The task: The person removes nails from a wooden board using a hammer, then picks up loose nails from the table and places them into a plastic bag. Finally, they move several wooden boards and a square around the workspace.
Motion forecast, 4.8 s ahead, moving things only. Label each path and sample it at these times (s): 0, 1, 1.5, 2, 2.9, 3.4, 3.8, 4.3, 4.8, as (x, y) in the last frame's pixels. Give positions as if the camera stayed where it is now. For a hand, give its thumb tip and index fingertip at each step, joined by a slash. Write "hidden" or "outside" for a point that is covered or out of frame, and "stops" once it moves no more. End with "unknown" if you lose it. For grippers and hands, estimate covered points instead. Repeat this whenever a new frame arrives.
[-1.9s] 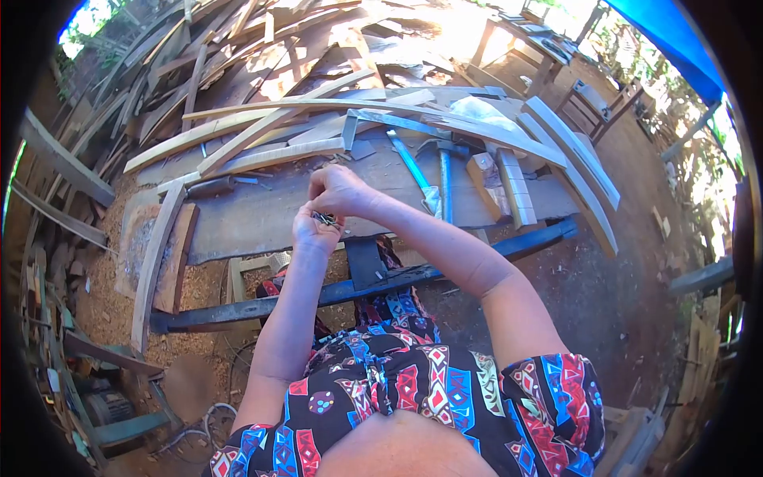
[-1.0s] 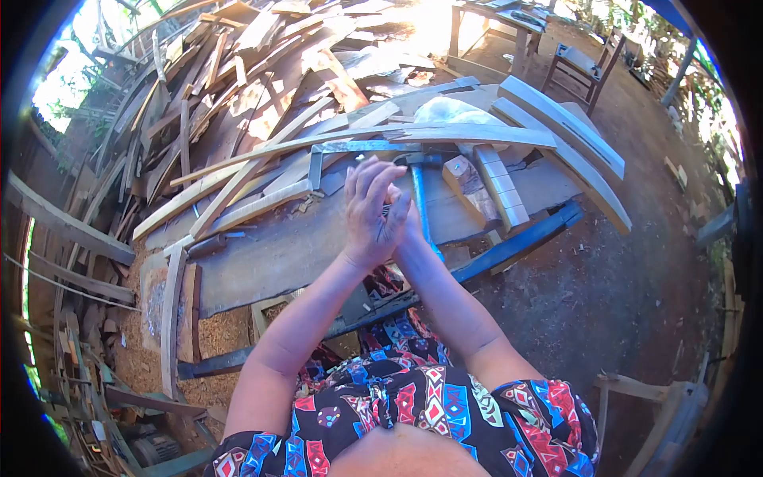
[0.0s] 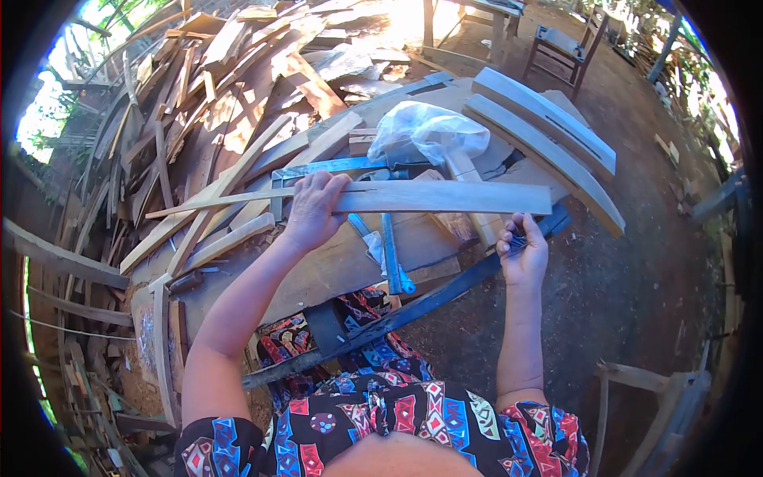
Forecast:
bunch of nails: (516, 242) (423, 154) hidden hidden hidden hidden hidden hidden hidden
thin tapered wooden strip: (343, 197) (333, 199) (333, 199) (333, 199) (305, 168) (513, 80) (471, 101) (468, 150) (468, 150)
clear plastic bag: (429, 130) (430, 118) (416, 124) (409, 120) (424, 136) stops
left hand: (347, 210)/(347, 182) (388, 96)/(386, 95) (380, 109)/(381, 108) (337, 207)/(332, 172) (243, 353)/(217, 334) (249, 358)/(218, 336) (248, 361)/(215, 338) (250, 348)/(250, 331) (276, 378)/(275, 369)
right hand: (529, 215)/(518, 216) (413, 130)/(403, 124) (436, 93)/(433, 99) (395, 150)/(398, 146) (356, 209)/(362, 170) (526, 161)/(546, 161) (493, 171)/(514, 167) (299, 302)/(293, 238) (272, 378)/(235, 313)

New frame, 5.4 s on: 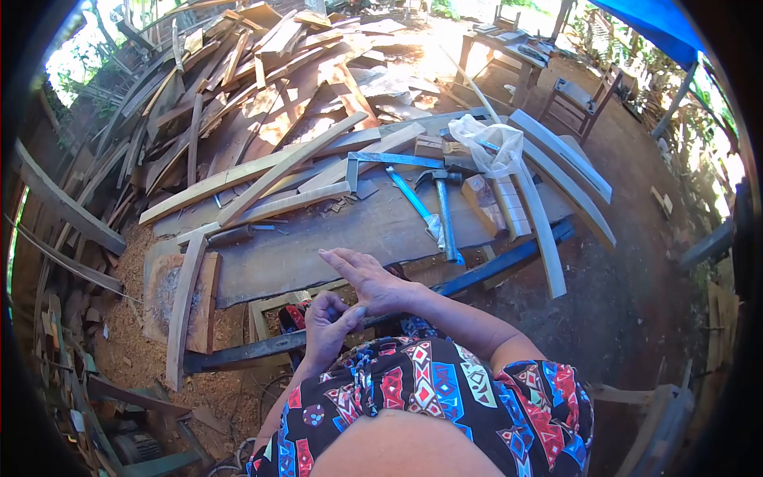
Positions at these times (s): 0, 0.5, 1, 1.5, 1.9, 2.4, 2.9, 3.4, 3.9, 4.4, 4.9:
narrow wooden board: (287, 165) (287, 165) (287, 165) (287, 165) (287, 165) (287, 165) (285, 168) (286, 166) (303, 217) (310, 232) (310, 232)
left hand: (359, 311)/(345, 311) (359, 311)/(350, 304) (352, 303)/(354, 301) (344, 302)/(353, 303) (339, 304)/(351, 303) (344, 305)/(351, 308) (272, 195)/(260, 179) (271, 191)/(258, 182) (261, 239)/(248, 223) (265, 212)/(258, 193) (260, 178)/(252, 157)
right hand: (346, 314)/(327, 249) (344, 312)/(326, 245) (346, 305)/(323, 246) (344, 301)/(316, 258) (343, 305)/(316, 264) (345, 306)/(315, 272) (359, 273)/(360, 243) stops

